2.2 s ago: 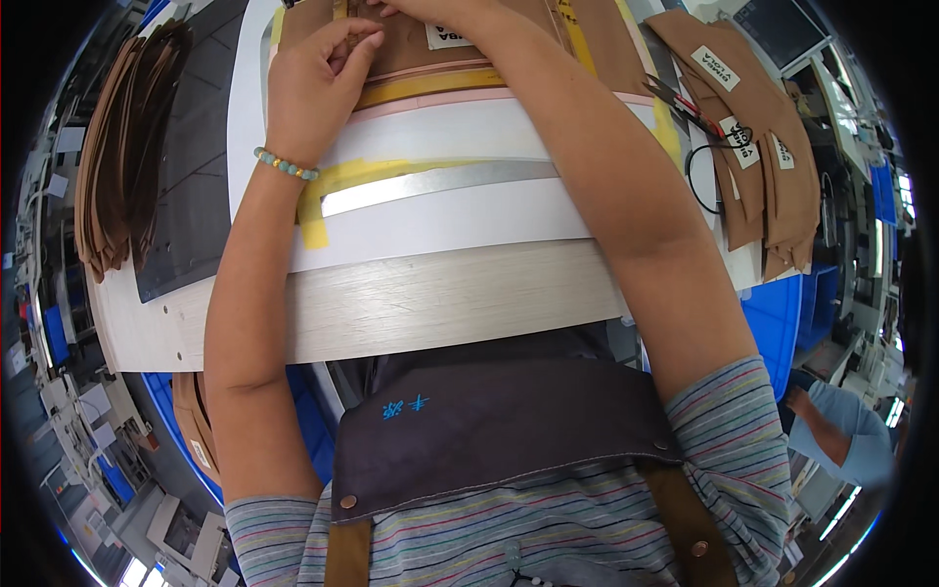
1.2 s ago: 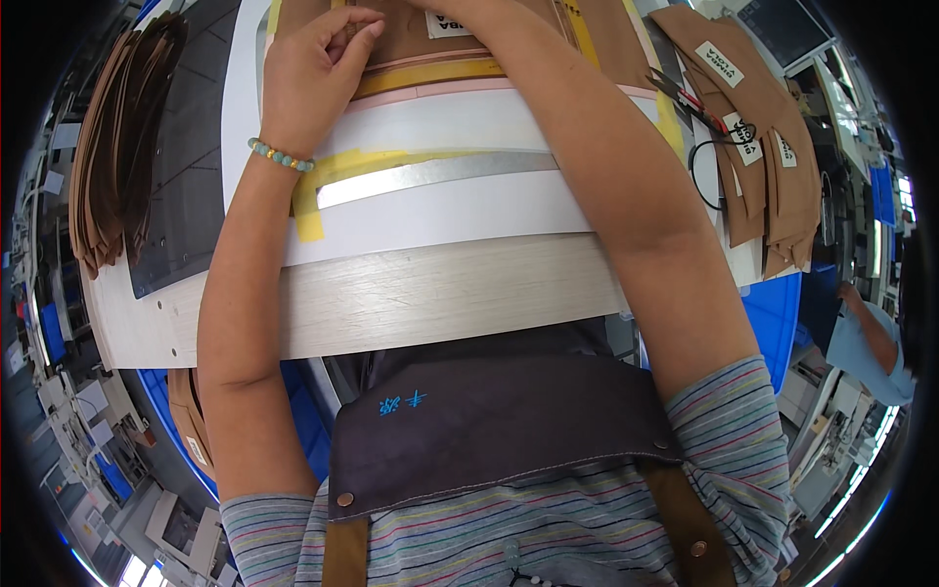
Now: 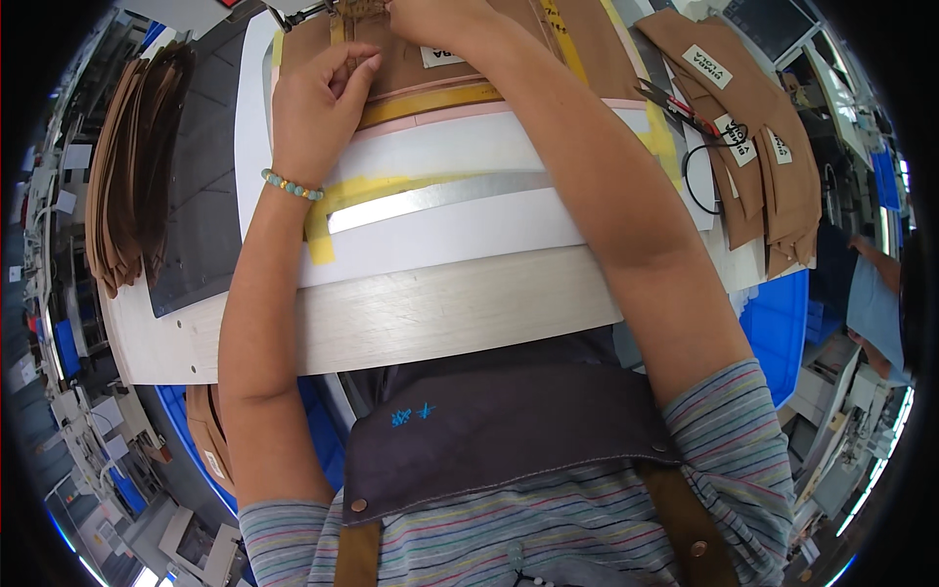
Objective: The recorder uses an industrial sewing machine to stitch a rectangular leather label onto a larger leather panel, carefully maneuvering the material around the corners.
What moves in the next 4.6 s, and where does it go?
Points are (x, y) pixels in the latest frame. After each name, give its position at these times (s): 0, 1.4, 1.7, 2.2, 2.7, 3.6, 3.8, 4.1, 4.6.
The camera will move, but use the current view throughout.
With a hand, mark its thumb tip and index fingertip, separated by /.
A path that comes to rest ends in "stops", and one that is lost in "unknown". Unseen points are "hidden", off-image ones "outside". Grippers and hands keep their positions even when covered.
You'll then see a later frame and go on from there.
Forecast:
left hand: (375, 64)/(371, 56) (373, 60)/(370, 53) (374, 64)/(371, 53) (368, 57)/(364, 49) (355, 54)/(350, 51) (332, 46)/(328, 47) (338, 43)/(333, 44) stops
right hand: (398, 7)/(400, 6) outside (345, 14)/(340, 15) (386, 3)/(376, 2) (347, 5)/outside (376, 8)/outside (362, 3)/outside (365, 10)/outside (357, 4)/outside

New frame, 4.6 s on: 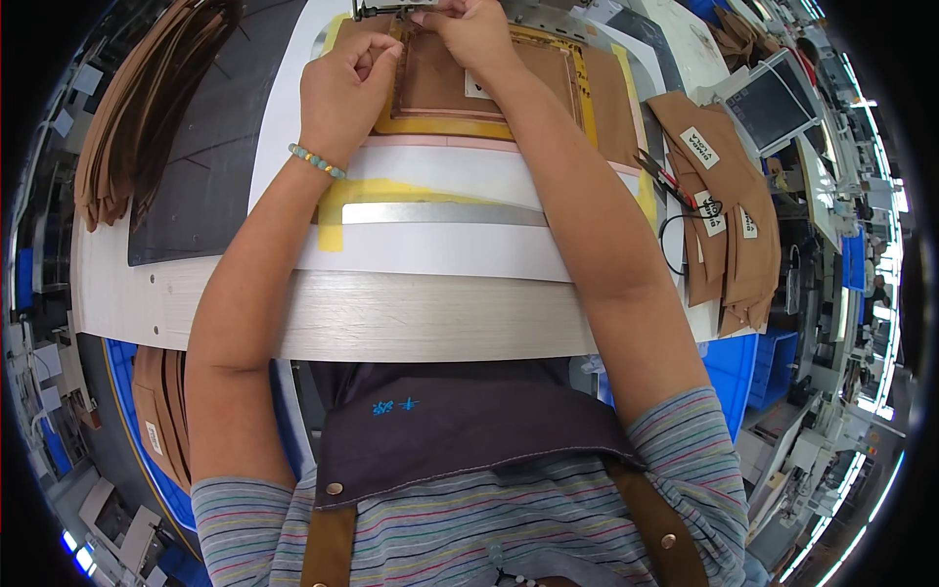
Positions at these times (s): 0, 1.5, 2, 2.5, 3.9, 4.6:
right hand: (409, 20)/(408, 2) (411, 34)/(413, 18) (423, 23)/(424, 7) (413, 34)/(413, 16) (415, 28)/(418, 29) (419, 27)/(419, 21)

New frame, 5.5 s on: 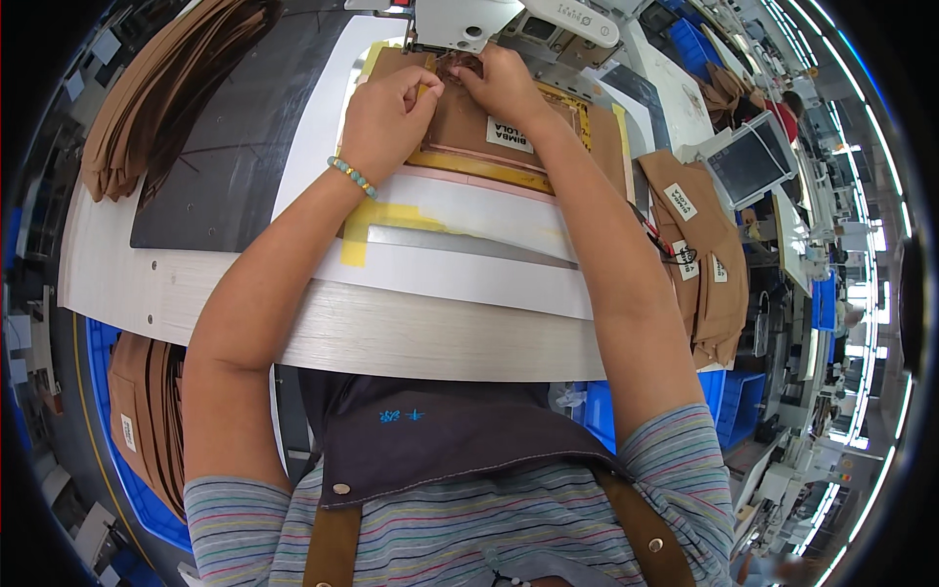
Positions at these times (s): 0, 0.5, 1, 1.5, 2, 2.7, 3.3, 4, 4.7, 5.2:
left hand: (438, 92)/(430, 89) (440, 90)/(433, 89) (438, 92)/(430, 89) (433, 92)/(430, 91) (424, 89)/(420, 88) (419, 88)/(414, 87) (437, 94)/(432, 92) (433, 93)/(426, 95) (437, 95)/(430, 88) (435, 107)/(438, 84)
right hand: (454, 72)/(463, 64) (458, 77)/(453, 67) (450, 75)/(454, 66) (450, 66)/(451, 47) (455, 73)/(453, 62) (694, 149)/(693, 143) (760, 144)/(763, 133) (463, 78)/(479, 91) (475, 76)/(482, 84) (469, 75)/(481, 83)

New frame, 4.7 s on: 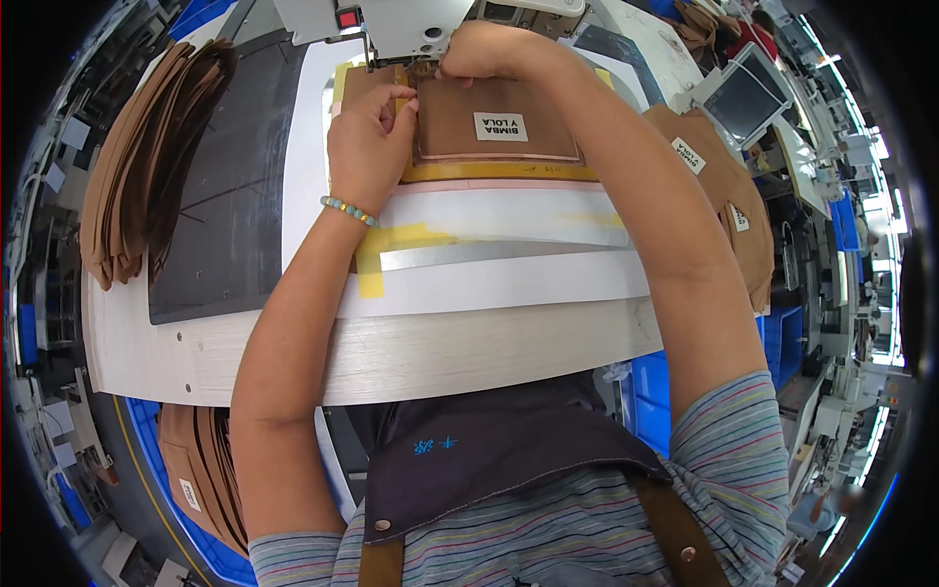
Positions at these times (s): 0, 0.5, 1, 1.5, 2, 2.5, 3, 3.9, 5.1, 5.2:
red-handled thread snips with black cord: hidden hidden hidden hidden hidden hidden hidden hidden (471, 57) (499, 50)
right hand: (449, 74)/(457, 80) (443, 75)/(457, 79) (443, 90)/(456, 85) (434, 82)/(446, 81) (440, 83)/(449, 82) (439, 80)/(460, 79) (455, 82)/(457, 80) (433, 86)/(446, 66) (450, 83)/(454, 84) (470, 71)/(474, 75)

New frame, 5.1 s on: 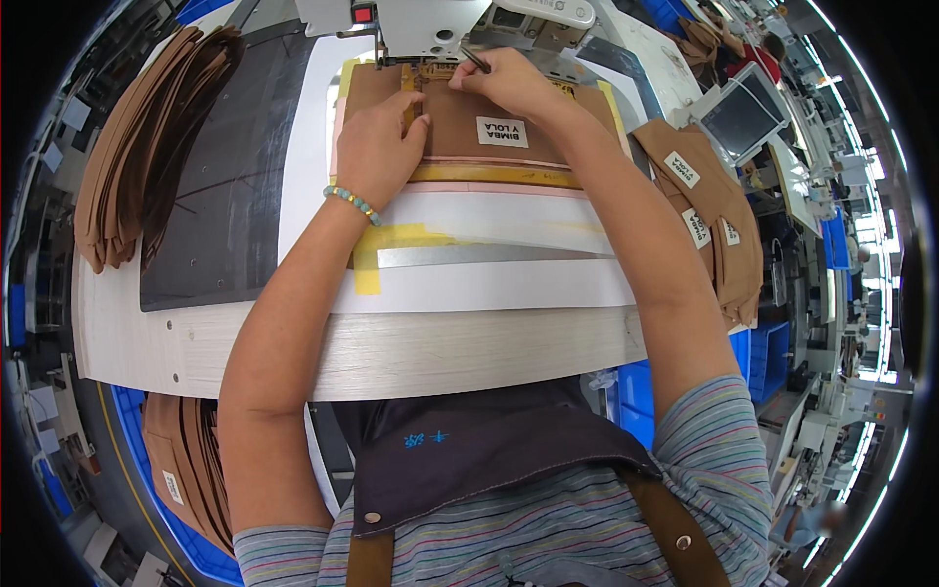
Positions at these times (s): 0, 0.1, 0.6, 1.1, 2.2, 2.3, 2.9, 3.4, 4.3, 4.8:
red-handled thread snips with black cord: (478, 62) (507, 57) (481, 60) (458, 64) (620, 161) (617, 151) (470, 71) (458, 66) (455, 63) (449, 69)
right hand: (455, 86)/(460, 87) (477, 76)/(480, 80) (478, 83)/(494, 87) (452, 77)/(454, 67) (598, 182)/(606, 177) (597, 169)/(602, 167) (465, 82)/(468, 70) (459, 76)/(458, 62) (454, 73)/(457, 63) (457, 80)/(452, 67)

